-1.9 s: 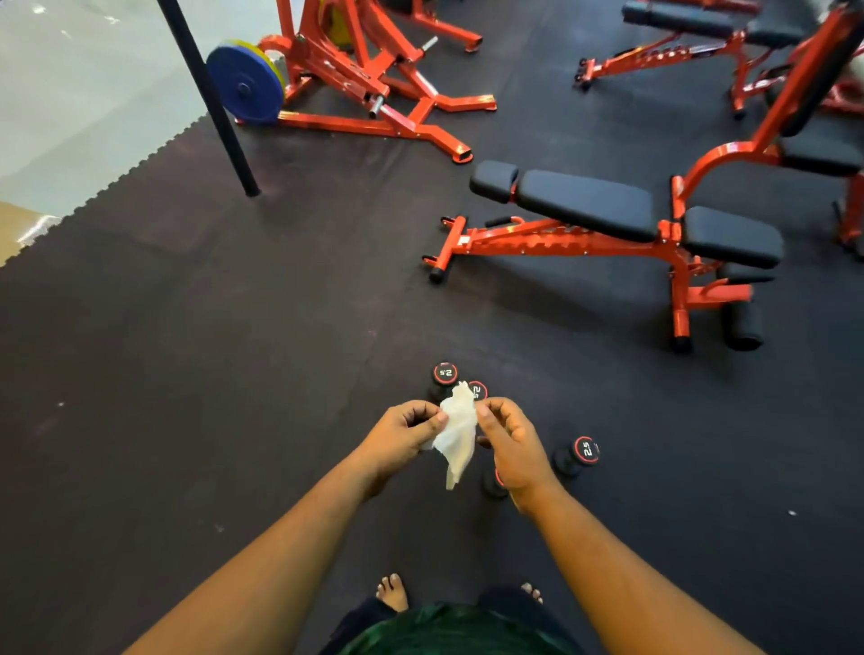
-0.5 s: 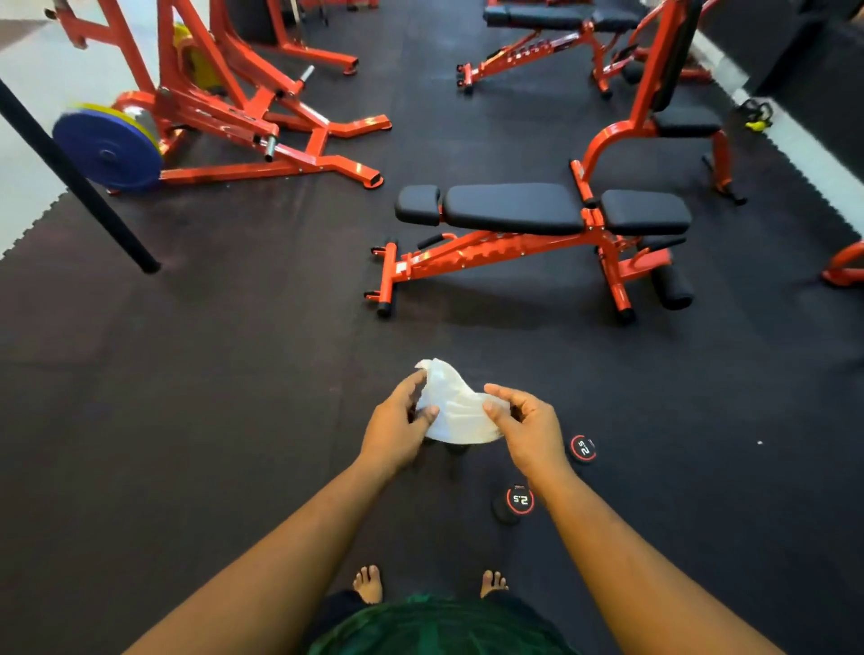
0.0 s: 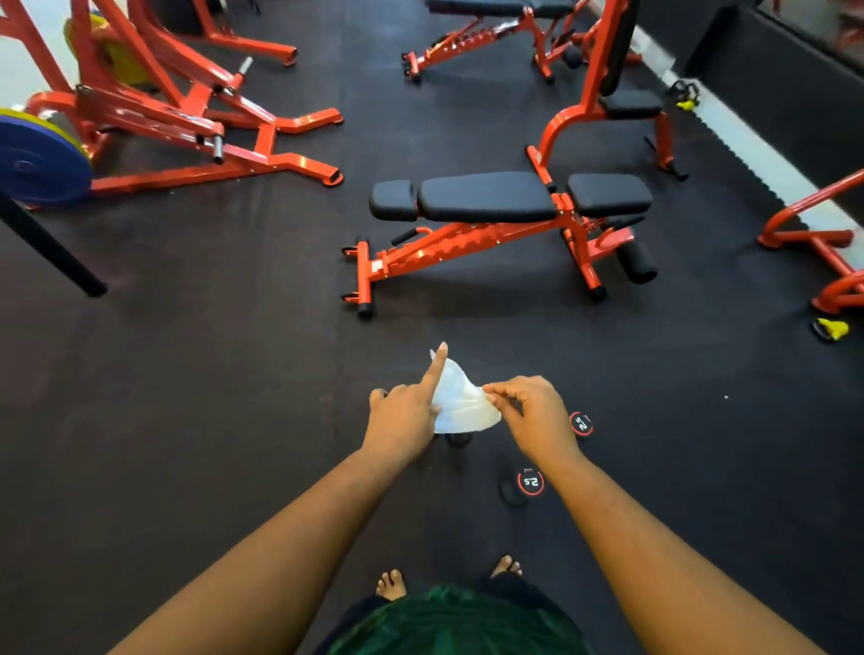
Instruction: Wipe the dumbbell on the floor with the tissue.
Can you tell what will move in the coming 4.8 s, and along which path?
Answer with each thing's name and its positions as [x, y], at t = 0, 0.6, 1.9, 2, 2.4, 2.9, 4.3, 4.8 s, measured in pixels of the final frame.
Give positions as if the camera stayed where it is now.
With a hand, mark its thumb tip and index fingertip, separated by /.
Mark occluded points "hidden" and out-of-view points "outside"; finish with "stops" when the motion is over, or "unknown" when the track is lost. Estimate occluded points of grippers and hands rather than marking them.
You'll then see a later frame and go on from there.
white tissue: [460, 402] [501, 366] [476, 428] [483, 427] [478, 432] [431, 441] [420, 448] [419, 453]
black 2.5 dumbbell with red ring: [465, 420] [465, 420] [465, 420] [465, 420] [455, 426] [430, 451] stops
left hand: [429, 397]/[435, 338] [483, 356]/[483, 357] [470, 423]/[471, 414] [474, 427]/[474, 403] [458, 441]/[464, 417] [419, 473]/[409, 445] [420, 474]/[406, 445] [423, 478]/[409, 452]
right hand: [491, 396]/[481, 388] [507, 359]/[510, 347] [479, 432]/[477, 425] [485, 431]/[482, 423] [480, 429]/[478, 426] [440, 447]/[432, 440] [419, 465]/[411, 450] [417, 459]/[421, 461]

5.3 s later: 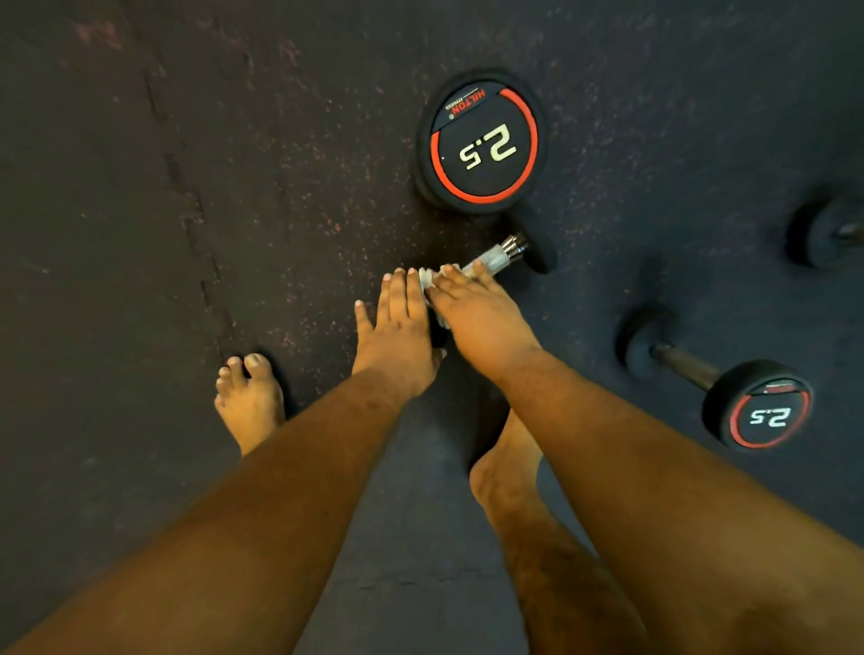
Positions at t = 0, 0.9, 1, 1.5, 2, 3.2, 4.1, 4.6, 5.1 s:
white tissue: [432, 281] [467, 267] [488, 247] [464, 277] [470, 299] [494, 308] [695, 348] [545, 327] [474, 256]
black 2.5 dumbbell with red ring: [473, 274] [474, 272] [469, 273] [474, 273] [474, 273] [484, 265] [612, 250] [608, 238] [608, 238]
black 2.5 dumbbell with red ring: [478, 149] [478, 149] [478, 149] [478, 149] [478, 149] [478, 149] [478, 149] [481, 136] [395, 169]
left hand: [442, 345]/[404, 270] [437, 340]/[404, 268] [437, 340]/[404, 267] [439, 340]/[405, 270] [437, 338]/[403, 266] [461, 350]/[420, 273] [643, 309]/[703, 184] [492, 210]/[559, 94] [383, 269]/[338, 118]
right hand: [450, 317]/[426, 276] [460, 256]/[460, 251] [483, 234]/[479, 233] [457, 255]/[444, 267] [473, 310]/[471, 287] [509, 337]/[491, 297] [709, 328]/[730, 320] [560, 311]/[570, 287] [475, 245]/[477, 235]

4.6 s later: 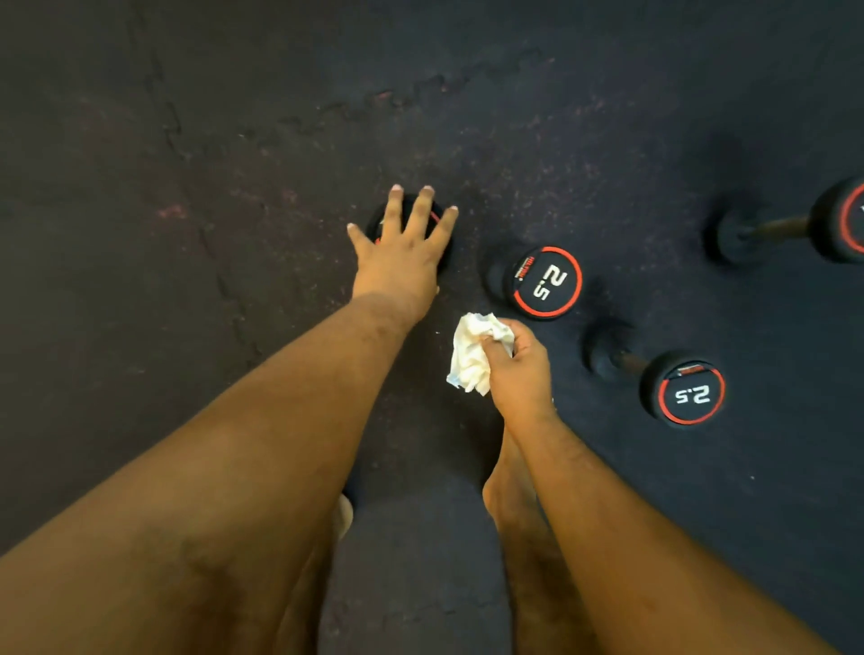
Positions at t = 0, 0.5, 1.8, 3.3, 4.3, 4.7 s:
white tissue: [477, 351] [416, 311] [334, 293] [319, 320] [342, 288] [344, 297]
black 2.5 dumbbell with red ring: [410, 232] [361, 263] [337, 297] stops
left hand: [426, 278]/[448, 201] [362, 330]/[316, 242] [327, 355]/[275, 302] stops
right hand: [486, 337]/[486, 320] [415, 303]/[416, 297] [333, 323]/[330, 289] [318, 320]/[313, 309] [345, 264]/[336, 266] [332, 269]/[345, 275]

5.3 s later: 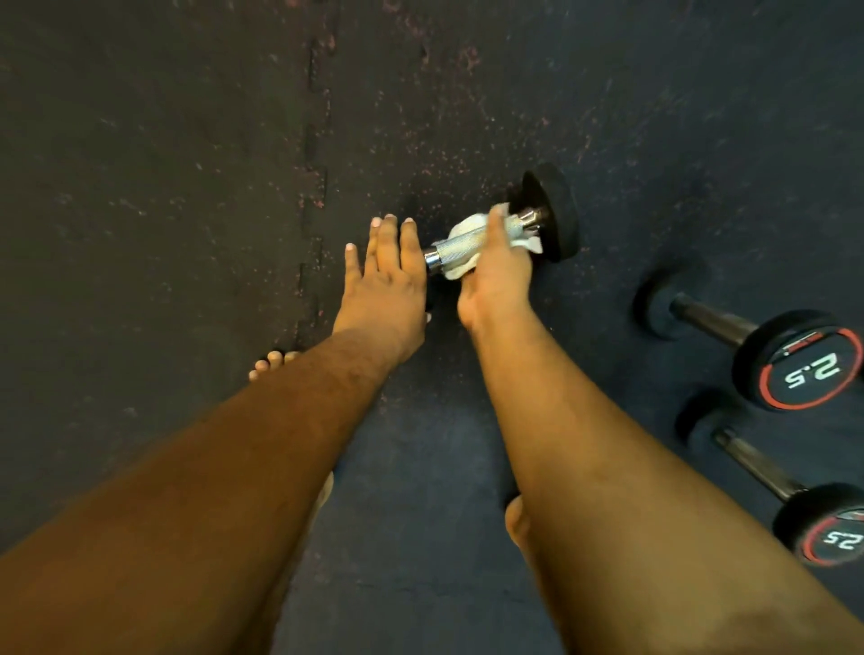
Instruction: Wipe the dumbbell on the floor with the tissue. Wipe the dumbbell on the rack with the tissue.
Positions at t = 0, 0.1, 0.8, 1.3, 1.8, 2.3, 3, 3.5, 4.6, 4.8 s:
white tissue: [483, 243] [470, 268] [447, 254] [674, 286] outside hidden hidden hidden hidden hidden
black 2.5 dumbbell with red ring: [481, 239] [481, 238] [484, 239] [638, 217] [743, 229] hidden hidden hidden hidden hidden
left hand: [424, 308]/[401, 218] [418, 301]/[400, 214] [429, 324]/[399, 230] [610, 306]/[671, 149] [770, 298]/[812, 148] unknown
right hand: [495, 207]/[477, 215] [452, 248]/[442, 258] [454, 292]/[428, 240] [699, 294]/[686, 265] outside unknown

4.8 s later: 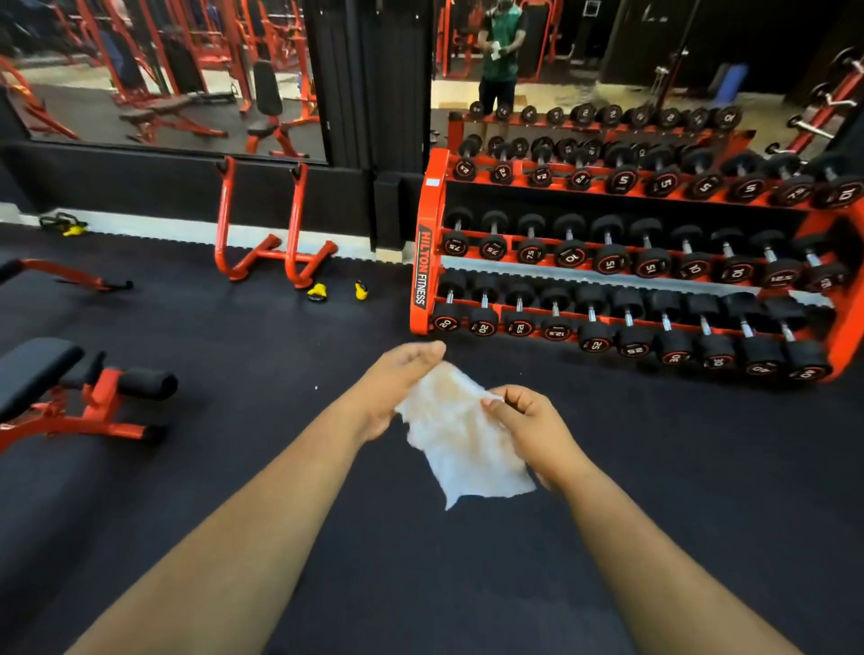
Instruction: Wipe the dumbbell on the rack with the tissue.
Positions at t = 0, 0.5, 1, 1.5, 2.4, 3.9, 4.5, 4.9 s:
white tissue: [462, 435] [565, 368] [558, 286] [510, 221] [495, 187] [499, 123] [504, 125] [486, 128]
left hand: [446, 345]/[449, 354] [564, 385]/[548, 346] [542, 290]/[537, 276] [493, 213]/[491, 219] [487, 157]/[487, 164] [485, 124]/[493, 117] [498, 120]/[498, 109] [483, 120]/[482, 110]
right hand: [488, 403]/[479, 414] [567, 340]/[553, 341] [560, 259]/[545, 254] [537, 201]/[525, 195] [495, 173]/[497, 182] [516, 121]/[508, 118] [505, 125]/[509, 130] [486, 126]/[486, 126]

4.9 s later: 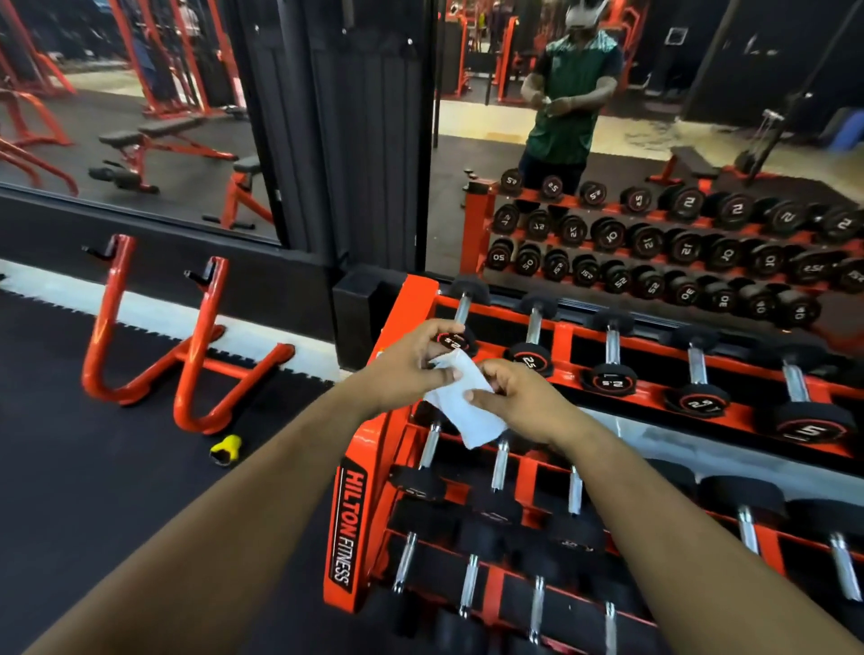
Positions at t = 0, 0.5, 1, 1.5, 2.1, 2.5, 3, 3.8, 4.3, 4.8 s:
white tissue: [463, 398] [463, 343] [516, 314] [497, 310] [464, 309] [459, 309] [454, 313] [462, 301] stops
left hand: [459, 372]/[462, 329] [448, 340]/[458, 326] [513, 309]/[513, 297] [495, 318]/[493, 321] [453, 312]/[447, 318] [471, 327]/[441, 311] stops
right hand: [465, 391]/[466, 391] [481, 344]/[472, 335] [521, 291]/[515, 281] [504, 318]/[500, 314] [473, 310]/[464, 301] [471, 321]/[455, 310] [475, 329]/[452, 316] [466, 312]/[465, 297] [471, 301]/[469, 299] [461, 306]/[459, 308]

